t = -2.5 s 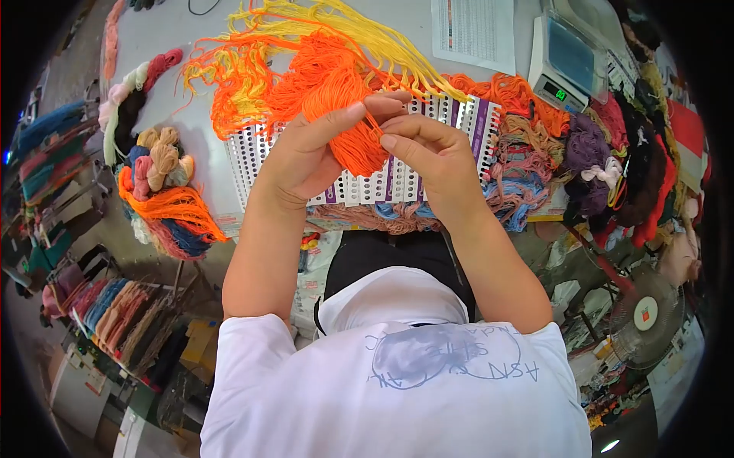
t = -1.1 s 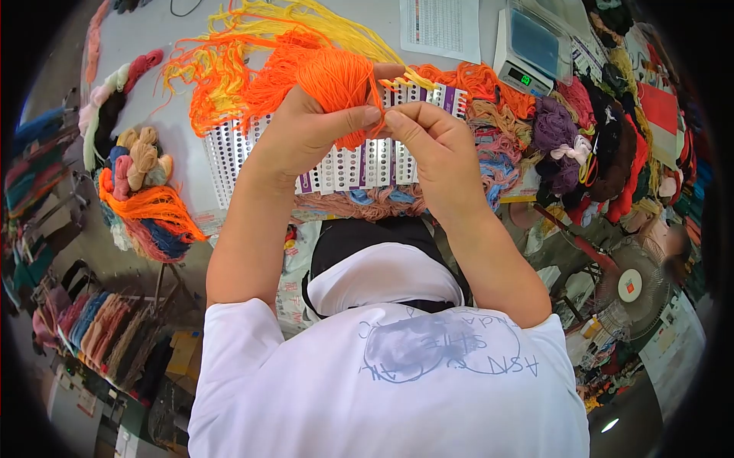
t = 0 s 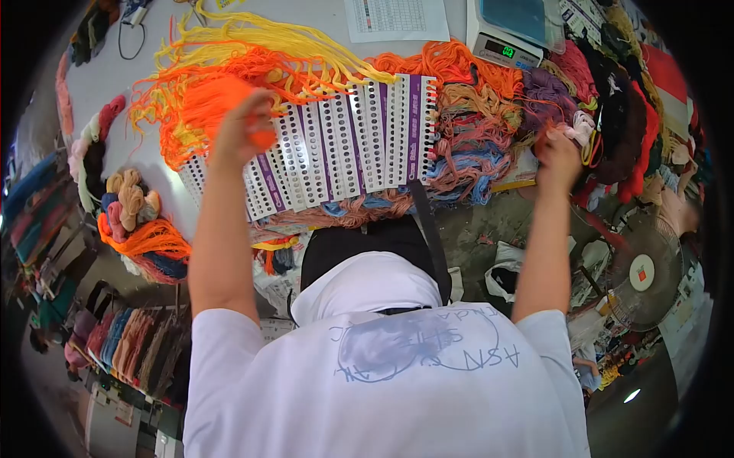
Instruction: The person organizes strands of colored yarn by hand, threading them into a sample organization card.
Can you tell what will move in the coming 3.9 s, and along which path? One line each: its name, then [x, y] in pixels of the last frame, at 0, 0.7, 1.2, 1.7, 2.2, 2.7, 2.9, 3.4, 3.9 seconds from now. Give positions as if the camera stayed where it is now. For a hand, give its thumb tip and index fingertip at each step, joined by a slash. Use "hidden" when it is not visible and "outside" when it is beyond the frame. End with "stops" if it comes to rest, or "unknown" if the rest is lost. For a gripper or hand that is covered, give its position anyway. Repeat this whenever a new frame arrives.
large red-orange yarn bundle: [220, 103] [296, 85] [297, 81] [310, 81] [207, 86] [258, 116] [240, 128] [243, 132] [258, 109]
left hand: [259, 92]/[266, 94] [373, 92]/[372, 98] [313, 84]/[322, 78] [374, 101]/[372, 98] [181, 76]/[177, 69] [260, 113]/[305, 103] [243, 126]/[287, 113] [282, 157]/[306, 120] [206, 123]/[233, 116]
right hand: [555, 134]/[551, 128] [381, 96]/[379, 92] [392, 96]/[390, 88] [387, 102]/[387, 92] [392, 96]/[391, 87] [302, 145]/[298, 139] [296, 157]/[287, 153] [308, 167]/[300, 167] [499, 148]/[487, 147]

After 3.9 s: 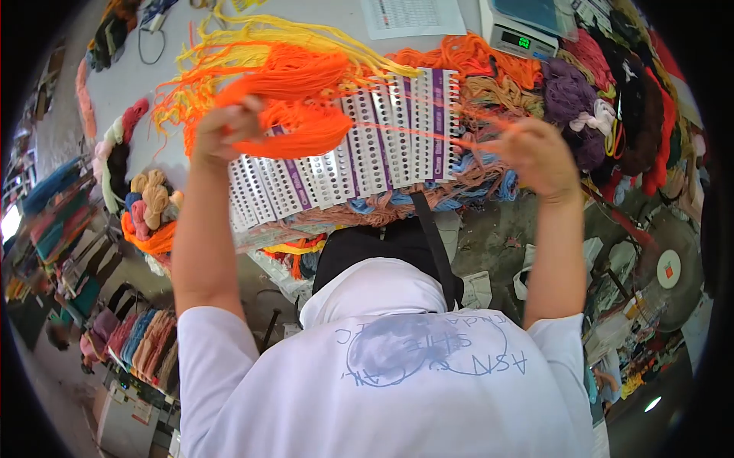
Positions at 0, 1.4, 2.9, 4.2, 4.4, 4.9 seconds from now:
large red-orange yarn bundle: [281, 97] [338, 73] [243, 52] [162, 187] [155, 200] [157, 213]
left hand: [229, 112]/[256, 104] [411, 84]/[409, 88] [206, 39]/[205, 37] [158, 188]/[205, 150] [154, 207]/[192, 161] [180, 252]/[181, 157]
right hand: [524, 129]/[511, 128] [420, 94]/[417, 87] [431, 87]/[431, 74] [224, 207]/[226, 194] [212, 224]/[216, 214] [216, 235]/[221, 227]

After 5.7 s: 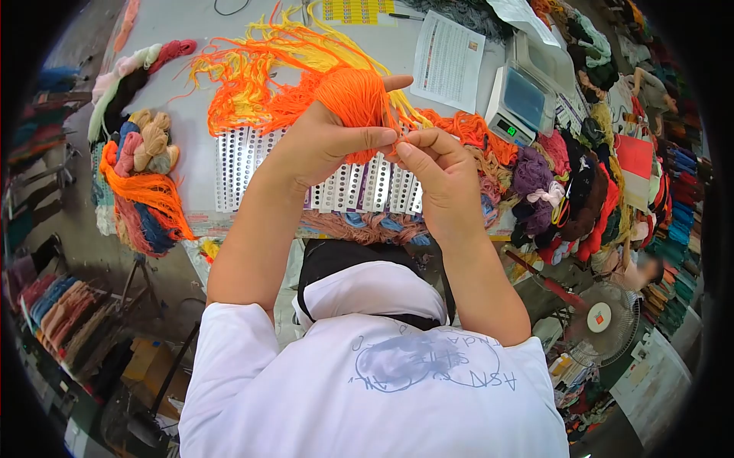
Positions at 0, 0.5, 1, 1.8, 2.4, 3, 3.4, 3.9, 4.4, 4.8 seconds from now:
large red-orange yarn bundle: [350, 97] [370, 99] [340, 67] [400, 102] [404, 99] [412, 104] [315, 54] [138, 34] hidden hidden
left hand: [396, 138]/[402, 85] [351, 115]/[357, 117] [340, 55]/[341, 60] [431, 142]/[423, 144] [411, 112]/[416, 110] [424, 126]/[423, 117] [315, 21]/[315, 19] unknown
right hand: [403, 147]/[402, 143] [481, 190]/[475, 186] [579, 203]/[580, 199] [439, 143]/[437, 144] [447, 147]/[448, 142] [440, 149]/[442, 145] [443, 147]/[442, 145] [460, 171]/[458, 167] unknown

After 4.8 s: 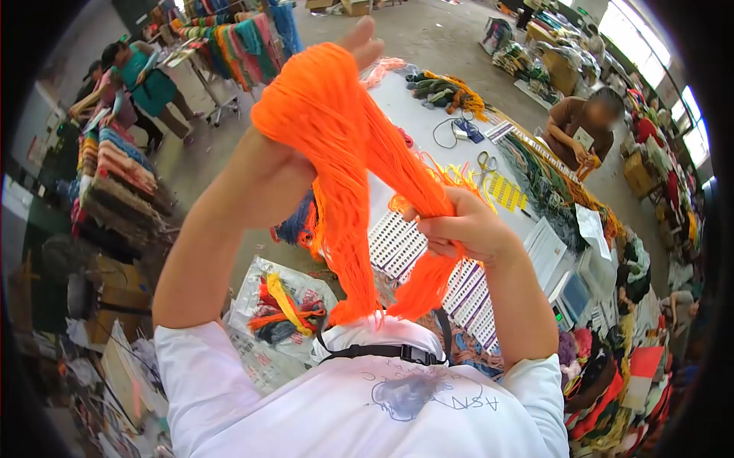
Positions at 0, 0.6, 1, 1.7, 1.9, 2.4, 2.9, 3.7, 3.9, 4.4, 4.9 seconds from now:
large red-orange yarn bundle: [333, 120] [327, 246] [281, 256] [241, 299] [239, 303] [259, 309] [264, 304] [264, 304] [264, 304] [264, 304] hidden
small bright orange yarn skein: [302, 183] [302, 183] [302, 183] [302, 183] [302, 183] [302, 183] [302, 183] [302, 183] [322, 171] [345, 189] [472, 268]
left hand: [334, 154]/[360, 34] [328, 302]/[342, 282] [270, 276]/[269, 262] [228, 318]/[222, 314] [214, 326]/[210, 324] [277, 316]/[271, 316] [321, 309]/[322, 309] [311, 166]/[302, 161] [318, 149]/[303, 148] [380, 190]/[384, 170] [470, 269]/[477, 261]
right hand: [423, 230]/[412, 219] [367, 221]/[352, 210] [310, 247]/[310, 246] [291, 289]/[282, 280] [304, 265]/[299, 253] [351, 278]/[344, 271] [341, 263]/[338, 255] [434, 285]/[433, 286] [433, 307]/[432, 306] [412, 245]/[412, 240] [502, 276]/[490, 274]

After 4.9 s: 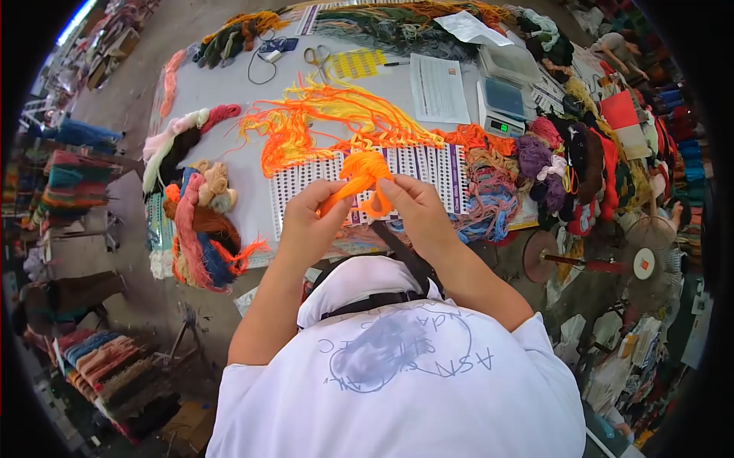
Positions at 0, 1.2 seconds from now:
small bright orange yarn skein: [365, 177] [447, 194]
left hand: [346, 202]/[347, 186] [396, 326]/[393, 336]
right hand: [383, 183]/[370, 189] [486, 164]/[479, 155]

